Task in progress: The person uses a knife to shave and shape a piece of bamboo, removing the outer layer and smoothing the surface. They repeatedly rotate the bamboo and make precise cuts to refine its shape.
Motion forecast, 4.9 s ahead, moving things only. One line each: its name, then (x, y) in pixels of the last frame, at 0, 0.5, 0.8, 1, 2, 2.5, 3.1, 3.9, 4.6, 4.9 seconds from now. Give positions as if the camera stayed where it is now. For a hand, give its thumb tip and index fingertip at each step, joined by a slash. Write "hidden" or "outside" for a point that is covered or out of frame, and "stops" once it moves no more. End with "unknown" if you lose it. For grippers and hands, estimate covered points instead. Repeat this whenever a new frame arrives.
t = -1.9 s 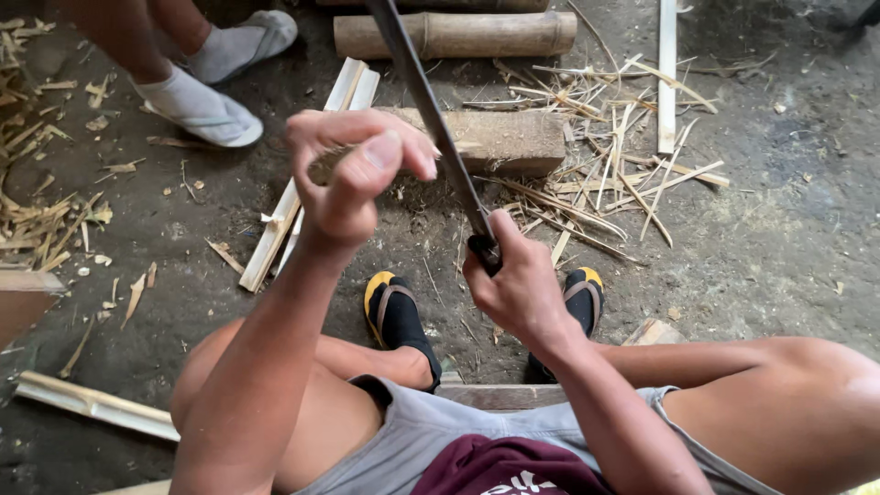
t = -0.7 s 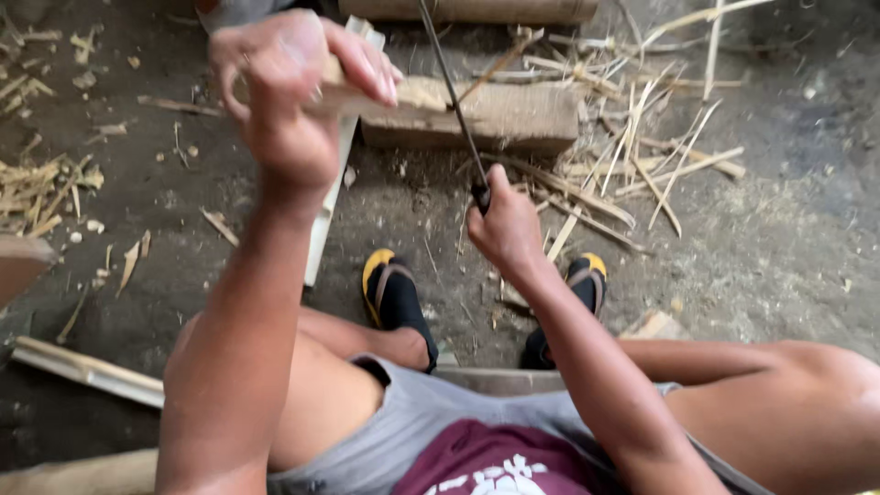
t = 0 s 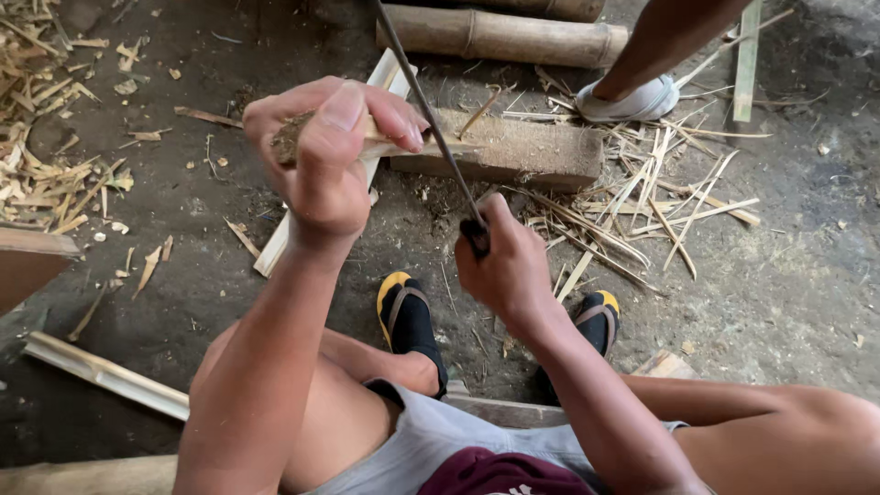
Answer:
long knife with dark handle: (440, 138) (432, 119) (465, 149) (488, 171) (431, 144) (463, 164) (505, 185) (491, 181) (451, 153) (482, 180)
split bamboo strip with tan back: (371, 138) (348, 108) (345, 81) (369, 80) (388, 106) (370, 93) (355, 92) (339, 88) (335, 98) (345, 104)
left hand: (331, 111)/(379, 143) (295, 59)/(349, 100) (297, 34)/(354, 93) (327, 34)/(376, 95) (342, 76)/(373, 107) (312, 49)/(345, 93) (274, 27)/(312, 77) (239, 31)/(282, 82) (252, 10)/(297, 50) (265, 13)/(308, 54)
right hand: (470, 233)/(483, 228) (465, 223)/(477, 218) (496, 228)/(502, 217) (496, 231)/(511, 219) (475, 236)/(481, 219) (482, 225)/(491, 214) (507, 229)/(521, 213) (499, 231)/(506, 219) (464, 225)/(477, 211) (484, 247)/(491, 234)

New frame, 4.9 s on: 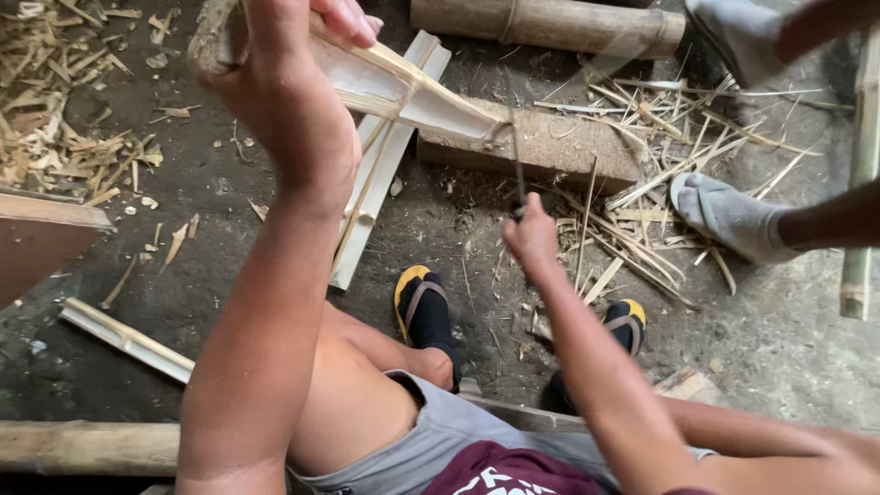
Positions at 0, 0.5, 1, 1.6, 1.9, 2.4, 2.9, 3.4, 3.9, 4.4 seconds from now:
long knife with dark handle: (518, 158) (540, 216) (542, 214) (549, 147) (536, 129) (525, 120) (486, 78) (483, 93) (536, 165) (513, 79)
split bamboo strip with tan back: (374, 83) (439, 95) (535, 104) (525, 165) (526, 183) (483, 152) (444, 42) (429, 34) (447, 12) (459, 61)
left hand: outside/(332, 19) outside (585, 106)/(536, 55) (586, 153)/(571, 159) (559, 168)/(538, 155) (520, 131)/(483, 128) (469, 41)/(431, 44) (443, 38)/(442, 38) outside/(433, 18) (509, 34)/(497, 59)
right hand: (515, 232)/(523, 218) (537, 265)/(545, 256) (535, 263)/(547, 252) (548, 280)/(565, 278) (547, 283)/(567, 279) (537, 268)/(551, 257) (521, 222)/(534, 219) (515, 213)/(525, 205) (536, 219)/(550, 210) (522, 215)/(535, 211)

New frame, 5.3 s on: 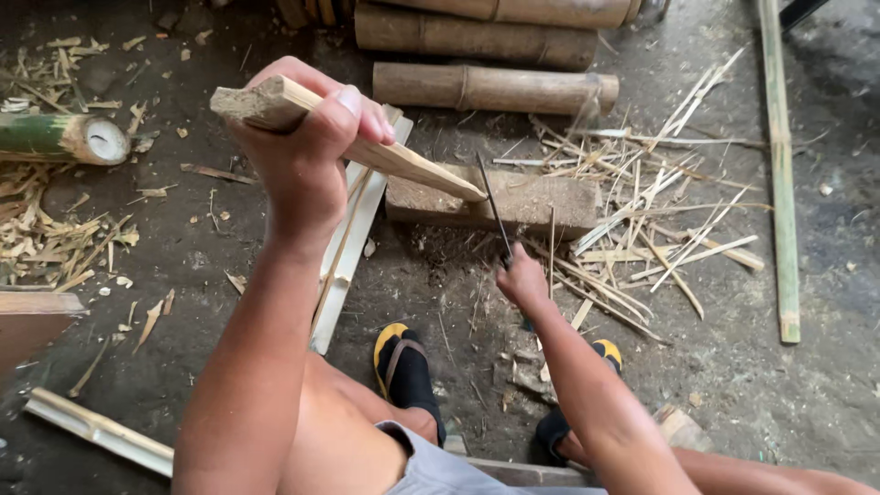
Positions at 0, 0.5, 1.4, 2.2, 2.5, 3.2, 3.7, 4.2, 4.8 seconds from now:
long knife with dark handle: (496, 217) (470, 176) (463, 188) (468, 182) (497, 220) (471, 223) (229, 328) (229, 372) (364, 240)
split bamboo strip with tan back: (369, 148) (389, 155) (372, 155) (360, 129) (349, 130) (359, 102) (214, 364) (152, 440) (143, 444)
left hand: (352, 94)/(350, 111) (387, 102)/(389, 118) (345, 104)/(346, 125) (334, 87)/(333, 103) (322, 60)/(323, 77) (399, 126)/(365, 105) (244, 364)/(243, 373) (227, 423)/(186, 440) (333, 235)/(313, 213)
right hand: (500, 266)/(513, 254) (483, 276)/(496, 268) (485, 266)/(493, 266) (490, 264)/(500, 256) (501, 271)/(510, 262) (477, 280)/(492, 267) (296, 363)/(298, 344) (289, 378)/(280, 361) (387, 288)/(397, 278)

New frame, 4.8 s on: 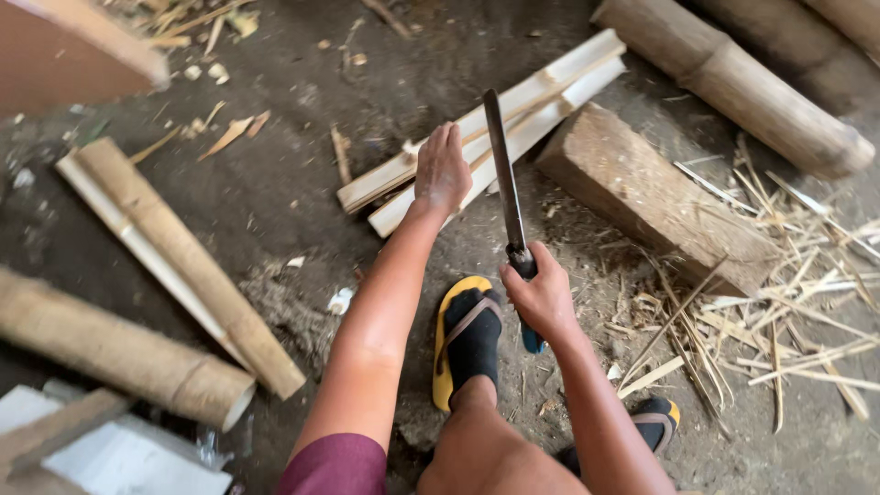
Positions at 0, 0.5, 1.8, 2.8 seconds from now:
long knife with dark handle: (507, 199) (626, 185) outside (786, 319)
split bamboo strip with pale inner face: (481, 121) (538, 91) outside outside
left hand: (452, 158)/(446, 122) (498, 142)/(500, 132) unknown
right hand: (503, 268)/(516, 262) (576, 255)/(586, 259) (742, 426)/(760, 428) (713, 482)/(738, 479)

